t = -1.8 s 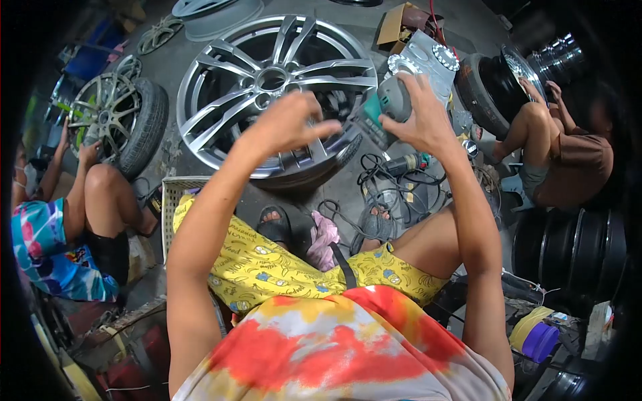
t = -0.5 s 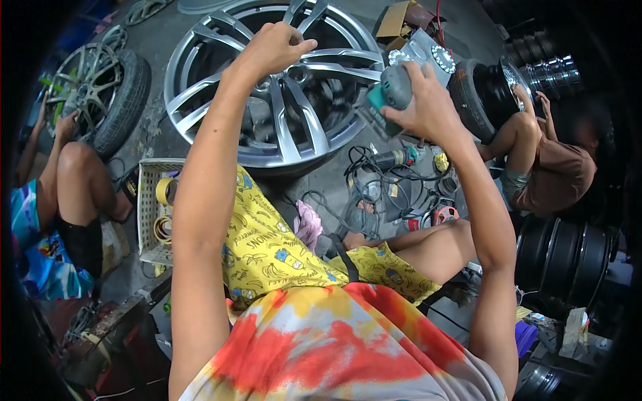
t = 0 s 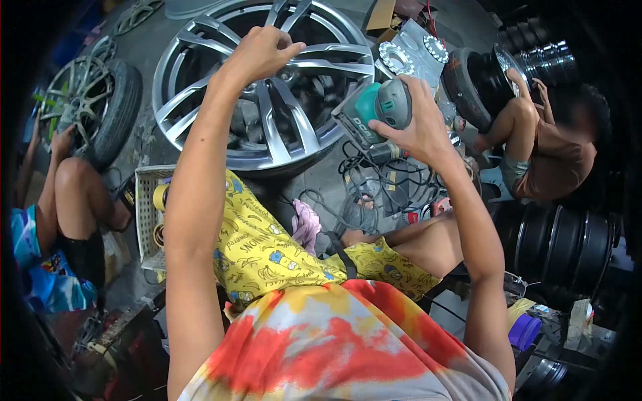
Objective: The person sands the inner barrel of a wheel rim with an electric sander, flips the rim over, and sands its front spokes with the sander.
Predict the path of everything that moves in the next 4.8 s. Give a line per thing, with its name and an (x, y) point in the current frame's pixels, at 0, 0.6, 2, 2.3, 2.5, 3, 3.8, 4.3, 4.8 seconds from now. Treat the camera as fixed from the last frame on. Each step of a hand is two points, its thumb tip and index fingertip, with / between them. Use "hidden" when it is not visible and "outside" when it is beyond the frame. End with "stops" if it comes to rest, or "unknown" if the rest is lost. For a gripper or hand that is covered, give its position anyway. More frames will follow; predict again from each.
teal and grey electric sander: (373, 112) (389, 112) (394, 106) (397, 92) (381, 119) (383, 97) (386, 111) (396, 96) (394, 92)
left hand: (304, 44)/(286, 44) (318, 58)/(296, 61) (432, 60)/(406, 76) (442, 47)/(419, 62) (432, 62)/(410, 78) (429, 45)/(407, 57) (387, 43)/(367, 42) (341, 67)/(319, 40) (341, 77)/(320, 41)
right hand: (377, 115)/(400, 69) (382, 117)/(420, 97) (381, 111)/(402, 79) (393, 91)/(413, 65) (376, 116)/(400, 78) (379, 96)/(405, 62) (376, 116)/(413, 88) (392, 98)/(425, 81) (390, 96)/(424, 76)

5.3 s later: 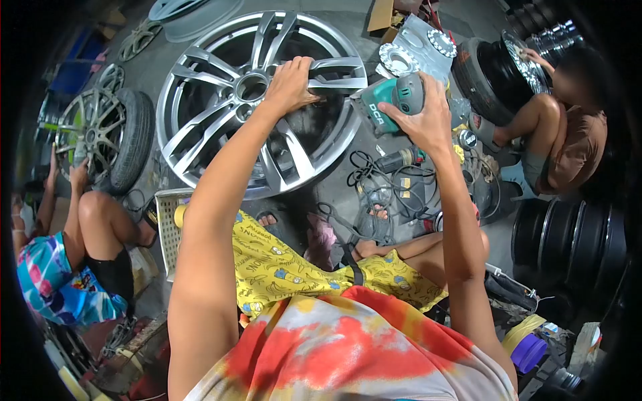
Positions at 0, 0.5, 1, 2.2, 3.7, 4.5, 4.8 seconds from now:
teal and grey electric sander: (389, 102) (381, 102) (378, 100) (370, 106) (376, 110) (373, 157) (386, 111)
right hand: (383, 106)/(417, 72) (378, 107)/(402, 66) (376, 103)/(391, 59) (366, 118)/(389, 76) (371, 120)/(406, 83) (364, 158)/(409, 134) (382, 113)/(418, 93)

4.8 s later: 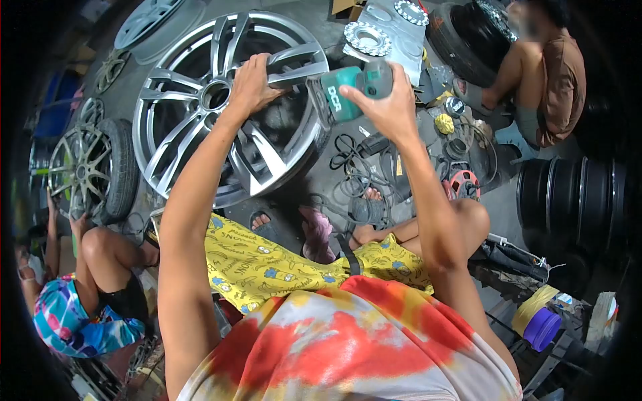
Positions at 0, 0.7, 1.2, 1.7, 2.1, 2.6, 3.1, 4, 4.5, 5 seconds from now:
teal and grey electric sander: (349, 91) (336, 117) (333, 103) (334, 89) (385, 130) (444, 112) (388, 129) (366, 111) (369, 96) (367, 102)
left hand: (286, 82)/(269, 51) (284, 84)/(267, 51) (285, 83)/(268, 52) (282, 87)/(267, 49) (317, 139)/(290, 109) (361, 105)/(340, 79) (357, 170)/(346, 126) (383, 129)/(344, 81) (389, 116)/(342, 76) (381, 120)/(344, 81)
right hand: (344, 94)/(381, 66) (330, 117)/(369, 72) (330, 111)/(359, 61) (331, 98)/(355, 48) (383, 144)/(394, 97) (439, 119)/(466, 87) (390, 146)/(391, 100) (367, 129)/(404, 105) (342, 119)/(361, 96) (339, 128)/(357, 90)

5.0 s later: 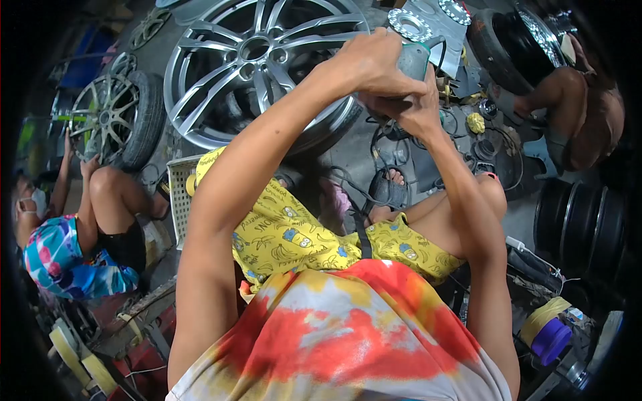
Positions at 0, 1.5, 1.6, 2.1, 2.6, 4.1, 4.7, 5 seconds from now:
teal and grey electric sander: (406, 70) (412, 71) (411, 78) (406, 67) (402, 51) (410, 51) (423, 51) (413, 53)
left hand: (419, 86)/(386, 47) (418, 88)/(392, 46) (414, 95)/(391, 49) (413, 86)/(388, 45) (419, 63)/(393, 26) (427, 57)/(401, 19) (311, 20)/(298, 17) (297, 17)/(285, 17)
right hand: (375, 92)/(397, 59) (370, 92)/(402, 59) (364, 97)/(400, 61) (366, 94)/(391, 58) (370, 71)/(399, 43) (382, 58)/(412, 42) (391, 53)/(427, 38) (385, 57)/(419, 38)

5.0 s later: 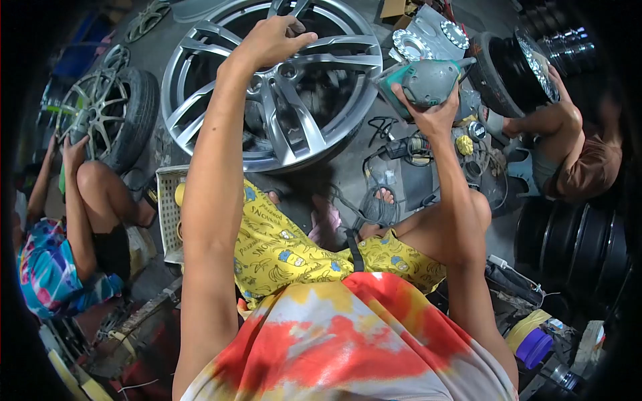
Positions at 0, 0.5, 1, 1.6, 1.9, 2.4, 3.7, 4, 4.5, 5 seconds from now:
teal and grey electric sander: (421, 84) (414, 81) (412, 81) (413, 76) (417, 76) (409, 75) (411, 79) (410, 86) (410, 90) (400, 101)
left hand: (313, 35)/(299, 31) (319, 38)/(304, 32) (322, 39)/(306, 34) (325, 40)/(308, 34) (324, 39)/(309, 33) (329, 41)/(314, 36) (350, 49)/(334, 42) (412, 83)/(388, 69) (418, 94)/(383, 81) (409, 104)/(369, 90)
right hand: (395, 86)/(428, 69) (391, 85)/(421, 63) (389, 87)/(423, 64) (385, 87)/(427, 63) (390, 87)/(427, 66) (382, 87)/(424, 60) (380, 92)/(420, 65) (380, 102)/(422, 68) (382, 103)/(423, 72) (373, 113)/(420, 78)

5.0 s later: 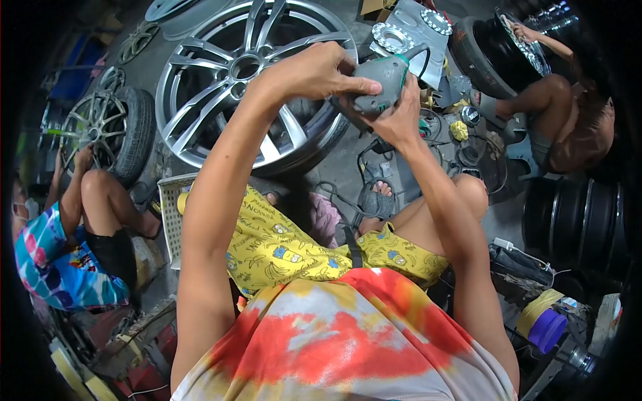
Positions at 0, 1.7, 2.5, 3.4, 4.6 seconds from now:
teal and grey electric sander: (375, 87) (396, 105) (400, 77) (380, 77) (376, 74)
left hand: (379, 86)/(341, 80) (412, 123)/(391, 74) (419, 90)/(392, 53) (409, 83)/(382, 47) (397, 79)/(376, 49)
right hand: (353, 103)/(394, 63) (406, 100)/(381, 84) (364, 78)/(379, 60) (354, 91)/(393, 55) (349, 95)/(386, 65)

